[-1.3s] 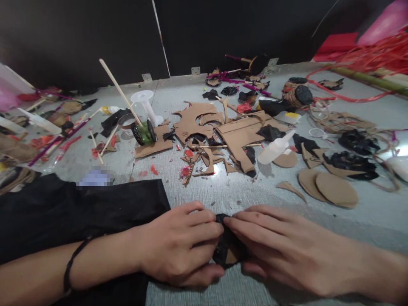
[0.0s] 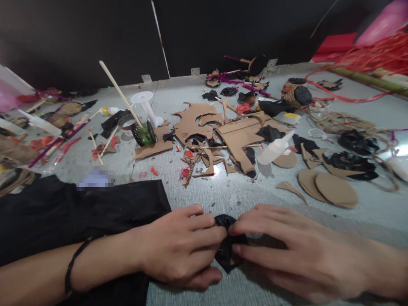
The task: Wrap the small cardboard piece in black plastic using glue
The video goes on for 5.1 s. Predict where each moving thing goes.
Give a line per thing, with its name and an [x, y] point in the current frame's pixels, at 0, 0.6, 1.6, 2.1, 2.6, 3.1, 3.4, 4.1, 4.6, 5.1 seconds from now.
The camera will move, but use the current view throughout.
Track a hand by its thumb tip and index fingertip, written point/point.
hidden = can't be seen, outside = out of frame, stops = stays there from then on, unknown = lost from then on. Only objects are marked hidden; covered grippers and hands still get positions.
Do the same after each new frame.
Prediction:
small cardboard disc wrapped in black plastic: [227, 244] [232, 243] [236, 250] [236, 251] [233, 250] stops
white glue bottle with yellow label: [274, 150] [274, 150] [275, 165] [292, 230] [311, 230] [287, 233] [273, 222] [264, 216] [263, 216] [262, 210]
left hand: [225, 276]/[214, 252] [226, 272]/[217, 248] [231, 281]/[232, 242] [230, 275]/[235, 237] [229, 271]/[233, 233] [228, 269]/[230, 234] [228, 267]/[229, 235] [224, 261]/[221, 241] stops
right hand: [259, 264]/[240, 253] [279, 171]/[262, 149] [277, 171]/[268, 160] [281, 233]/[265, 202] [283, 234]/[276, 211] [263, 246]/[262, 223] [255, 234]/[256, 212] [256, 234]/[251, 215] [253, 228]/[251, 217] [252, 217]/[251, 215]

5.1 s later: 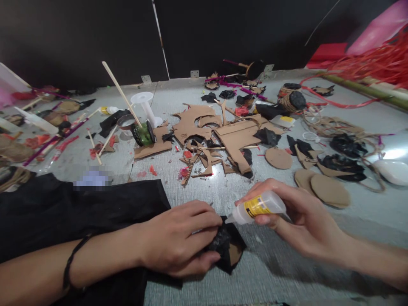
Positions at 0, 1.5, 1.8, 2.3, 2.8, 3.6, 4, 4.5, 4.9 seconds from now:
white glue bottle with yellow label: [258, 207] [266, 199] [253, 203] [254, 203] [256, 199] [290, 201] [265, 201] [266, 203] [267, 213]
right hand: [249, 214]/[248, 213] [259, 200]/[252, 198] [245, 205]/[243, 203] [240, 209]/[249, 208] [245, 200]/[264, 209] [279, 205]/[274, 194] [255, 208]/[257, 200] [252, 208]/[255, 198] [253, 224]/[253, 210]

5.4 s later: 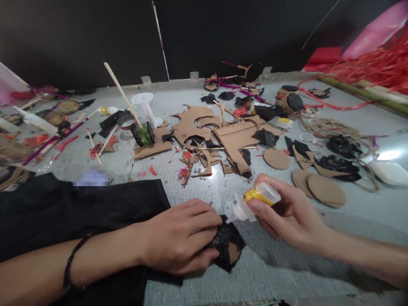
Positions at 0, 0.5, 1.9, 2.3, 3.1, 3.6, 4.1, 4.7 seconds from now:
white glue bottle with yellow label: [256, 201] [254, 197] [266, 149] stops
left hand: [221, 252]/[219, 240] [220, 253]/[215, 240] [222, 254]/[220, 241] [222, 254]/[220, 241] [220, 252]/[219, 242] [219, 251]/[217, 241] [220, 250]/[218, 241] [226, 280]/[219, 238]
right hand: [244, 201]/[261, 210] [241, 197]/[260, 207] [254, 155]/[266, 146] [254, 156]/[270, 143] [238, 227]/[222, 211] [238, 239]/[225, 223] [243, 252]/[224, 226] [244, 267]/[226, 228]

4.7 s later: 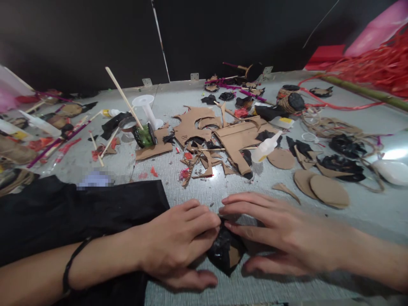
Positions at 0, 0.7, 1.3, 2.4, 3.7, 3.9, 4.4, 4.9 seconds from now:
left hand: [227, 282]/[220, 239] [227, 268]/[219, 235] [228, 272]/[222, 234] [228, 278]/[193, 247] [229, 274]/[194, 246] [228, 276]/[194, 246] [226, 278]/[193, 246] [226, 279]/[193, 247]
right hand: [246, 269]/[227, 229] [246, 283]/[227, 232] [249, 270]/[224, 228] [247, 265]/[224, 229] [246, 275]/[227, 230] [251, 270]/[224, 231] [258, 289]/[222, 231] [267, 299]/[223, 233]

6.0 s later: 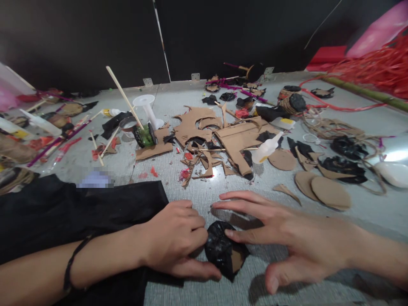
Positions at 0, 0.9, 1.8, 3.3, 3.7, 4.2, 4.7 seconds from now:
left hand: [226, 282]/[193, 248] [228, 280]/[194, 248] [229, 280]/[194, 247] [226, 279]/[214, 246] [223, 270]/[212, 246] [224, 269]/[213, 246] [224, 273]/[212, 248]
right hand: [264, 295]/[222, 238] outside/[226, 235] outside/[228, 255] [245, 251]/[224, 225] [244, 271]/[221, 232] [247, 304]/[219, 234] [249, 302]/[223, 246]

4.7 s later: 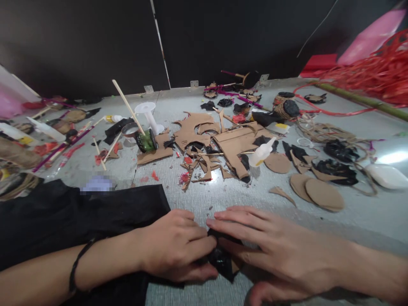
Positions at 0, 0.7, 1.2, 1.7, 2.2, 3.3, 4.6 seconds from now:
left hand: [222, 271]/[211, 249] [222, 262]/[214, 246] [218, 251]/[212, 245] [208, 228]/[216, 227] [208, 230]/[216, 228] [219, 244]/[206, 237] [220, 243]/[207, 238]
right hand: [247, 299]/[222, 247] [247, 243]/[246, 246] [244, 229]/[241, 237] [243, 230]/[238, 237] [244, 236]/[239, 236] [244, 232]/[238, 234] [241, 228]/[236, 216]

